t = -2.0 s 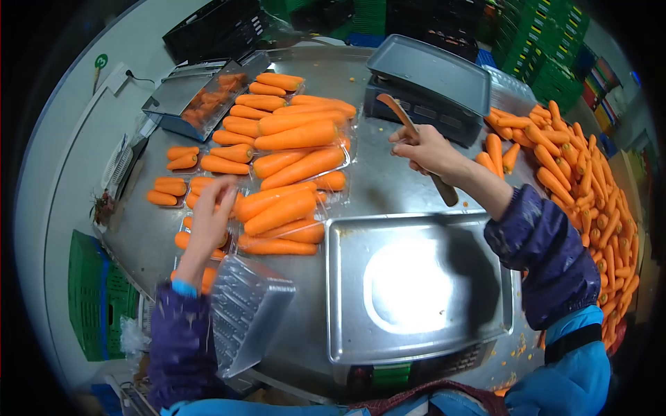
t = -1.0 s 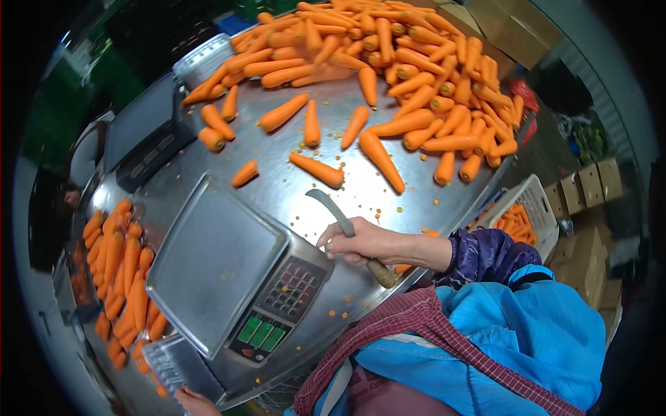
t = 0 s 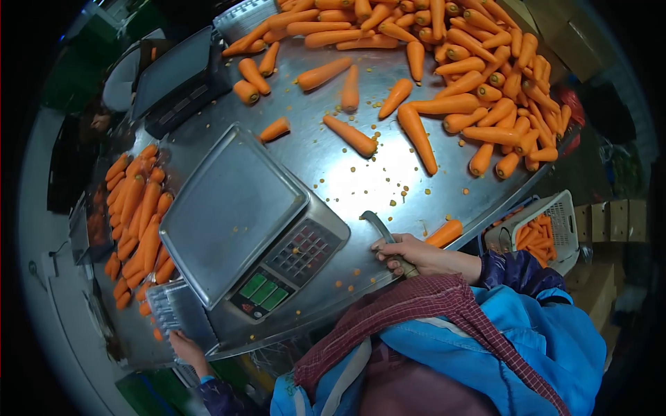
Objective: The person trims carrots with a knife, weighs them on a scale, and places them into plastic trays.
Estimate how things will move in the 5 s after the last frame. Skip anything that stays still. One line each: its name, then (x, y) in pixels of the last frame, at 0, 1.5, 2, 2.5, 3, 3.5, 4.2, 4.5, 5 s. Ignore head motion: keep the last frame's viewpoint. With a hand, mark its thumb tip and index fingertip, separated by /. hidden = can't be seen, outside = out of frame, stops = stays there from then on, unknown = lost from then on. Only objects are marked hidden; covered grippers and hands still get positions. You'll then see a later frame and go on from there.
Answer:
curved knife: (391, 242) (439, 168) (468, 180) (463, 137) (483, 93) (450, 103) (457, 192) (479, 158) (486, 163)
clear plastic tray: (182, 315) (225, 213) stops
carrot: (350, 135) (369, 168) (373, 199) (374, 208) (379, 202) (370, 215) (363, 189) (375, 196) (390, 202)
thick carrot: hidden hidden hidden hidden hidden hidden (382, 170) (401, 182) (413, 193)
left hand: (178, 331)/(178, 333) (368, 153)/(382, 148) (399, 187)/(401, 186) (412, 191)/(407, 190) (414, 183)/(409, 183) (406, 199)/(399, 198) (413, 176)/(401, 155) (432, 190)/(419, 172) (449, 196)/(437, 180)
right hand: (378, 249)/(374, 251) (431, 160)/(414, 190) (458, 194)/(453, 195) (466, 140)/(469, 135) (481, 105)/(481, 94) (455, 116)/(463, 107) (448, 188)/(432, 203) (452, 189)/(452, 174) (463, 187)/(464, 184)

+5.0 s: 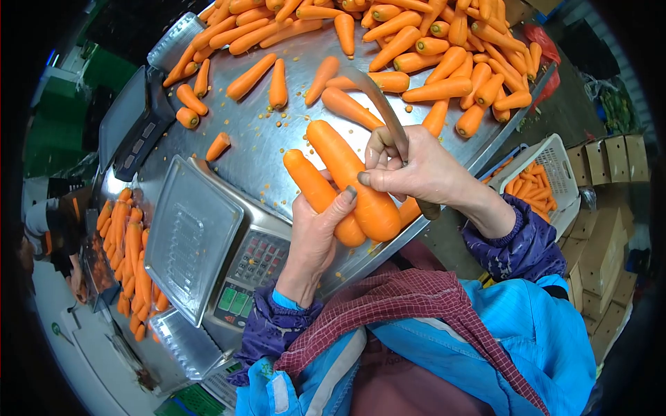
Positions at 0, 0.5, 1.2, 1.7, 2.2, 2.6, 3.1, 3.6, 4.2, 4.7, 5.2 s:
curved knife: (398, 135) (430, 141) (489, 99) (543, 96) (502, 128) (465, 167) (432, 159) (440, 107) (443, 75) (472, 56) (433, 89)
carrot: (323, 198) (381, 192) (410, 167) (404, 166) (389, 170) (363, 178) (399, 187) (393, 169) (382, 165) (361, 151) (311, 193)
carrot: (490, 89) (490, 89) (499, 84) (506, 72) (435, 123) (387, 160) (399, 157) (409, 153) (393, 144) (388, 137) (342, 174)
thick carrot: (354, 180) (398, 195) (477, 83) (477, 83) (477, 83) (477, 83) (477, 83) (477, 83) (444, 66) (427, 91) (368, 155)
carrot: (437, 90) (437, 90) (437, 90) (437, 90) (437, 90) (437, 90) (437, 90) (446, 86) (375, 104) stops
left hand: (352, 190)/(347, 170) (409, 189)/(403, 179) (431, 164)/(425, 161) (423, 159)/(421, 154) (409, 159)/(400, 123) (380, 170)/(370, 126) (407, 195)/(398, 141) (425, 187)/(411, 131) (416, 166)/(386, 125) (386, 155)/(388, 118) (307, 180)/(337, 141)
right hand: (368, 174)/(373, 169) (414, 167)/(406, 154) (494, 109)/(491, 91) (527, 85)/(516, 74) (474, 156)/(462, 115) (442, 199)/(422, 174) (447, 158)/(429, 137) (471, 97)/(471, 90) (441, 76)/(438, 75) (453, 61)/(447, 66) (404, 92)/(388, 93)

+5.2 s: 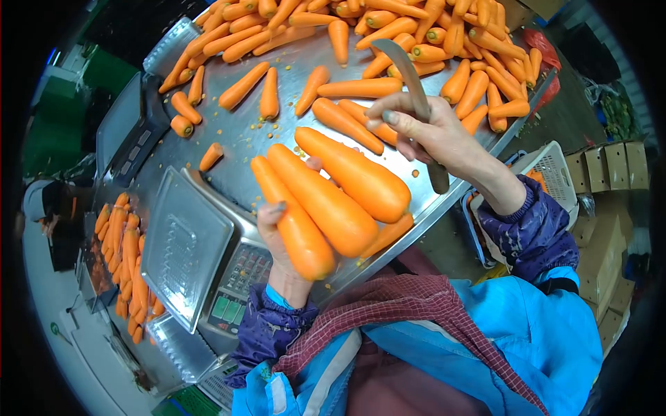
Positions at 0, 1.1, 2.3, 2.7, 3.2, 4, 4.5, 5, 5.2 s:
curved knife: (419, 109) (303, 174) (247, 224) (201, 228) (164, 263) (200, 247) (180, 214) (195, 219) (187, 222)
carrot: (292, 218) (228, 283) (139, 292) (172, 258) (176, 276) (176, 276) (179, 280) (184, 278) (179, 277)
carrot: (323, 200) (262, 258) (148, 271) (172, 245) (171, 261) (171, 261) (171, 261) (165, 265) (159, 263)
thick carrot: (354, 174) (268, 227) (216, 201) (186, 218) (178, 289) (217, 273) (176, 235) (172, 266) (167, 264)
left hand: (286, 208)/(319, 164) (236, 310)/(255, 239) (139, 286)/(137, 265) (180, 274)/(155, 253) (191, 304)/(163, 278) (227, 290)/(188, 265) (179, 301)/(165, 292) (174, 306)/(163, 297) (169, 304)/(160, 294)
right hand: (388, 113)/(372, 112) (280, 218)/(289, 210) (215, 194)/(212, 215) (183, 237)/(196, 228) (162, 281)/(168, 269) (203, 275)/(206, 250) (165, 224)/(177, 217) (193, 236)/(193, 221) (187, 239)/(189, 229)

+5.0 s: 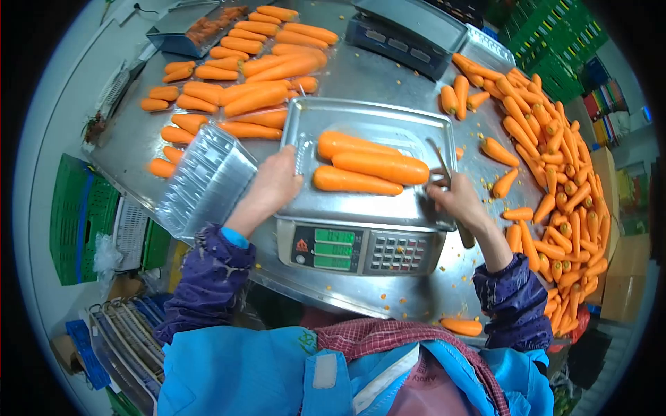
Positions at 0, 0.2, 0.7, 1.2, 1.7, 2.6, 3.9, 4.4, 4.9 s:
curved knife: (448, 187) (440, 177) (379, 48) (354, 46) (394, 95) (485, 284) (548, 222) (543, 268) (537, 298)
clear plastic tray: (362, 168) (363, 159) (314, 42) (304, 38) (315, 43) (315, 43) (315, 43) hidden hidden
clear plastic tray: (205, 182) (205, 182) (205, 182) (205, 182) (205, 182) (210, 184) (379, 161) stops
carrot: (357, 182) (357, 174) (307, 48) (300, 42) (336, 19) hidden hidden hidden hidden
carrot: (354, 146) (354, 138) (301, 25) (301, 25) (342, 7) hidden hidden hidden hidden
thick carrot: (381, 167) (380, 159) (324, 34) (309, 32) (347, 12) hidden hidden hidden hidden
carrot: (529, 245) (529, 245) (529, 245) (529, 245) (529, 245) (529, 245) (529, 245) (529, 245) (531, 269)
carrot: (499, 153) (499, 153) (499, 153) (499, 153) (499, 153) (499, 153) (476, 210) (448, 240) (441, 255)
left hand: (292, 171)/(292, 148) (291, 162)/(293, 143) (258, 45)/(264, 38) (264, 44)/(266, 40) (217, 105)/(213, 109) (192, 203)/(188, 206) (492, 235)/(497, 207) (520, 243)/(516, 251) (506, 260)/(502, 256)
right hand: (431, 189)/(432, 178) (421, 181)/(420, 174) (359, 52)/(364, 53) (340, 45)/(341, 46) (396, 76)/(392, 79) (477, 284)/(468, 283) (552, 215)/(531, 211) (504, 283)/(506, 276) (530, 292)/(525, 286)

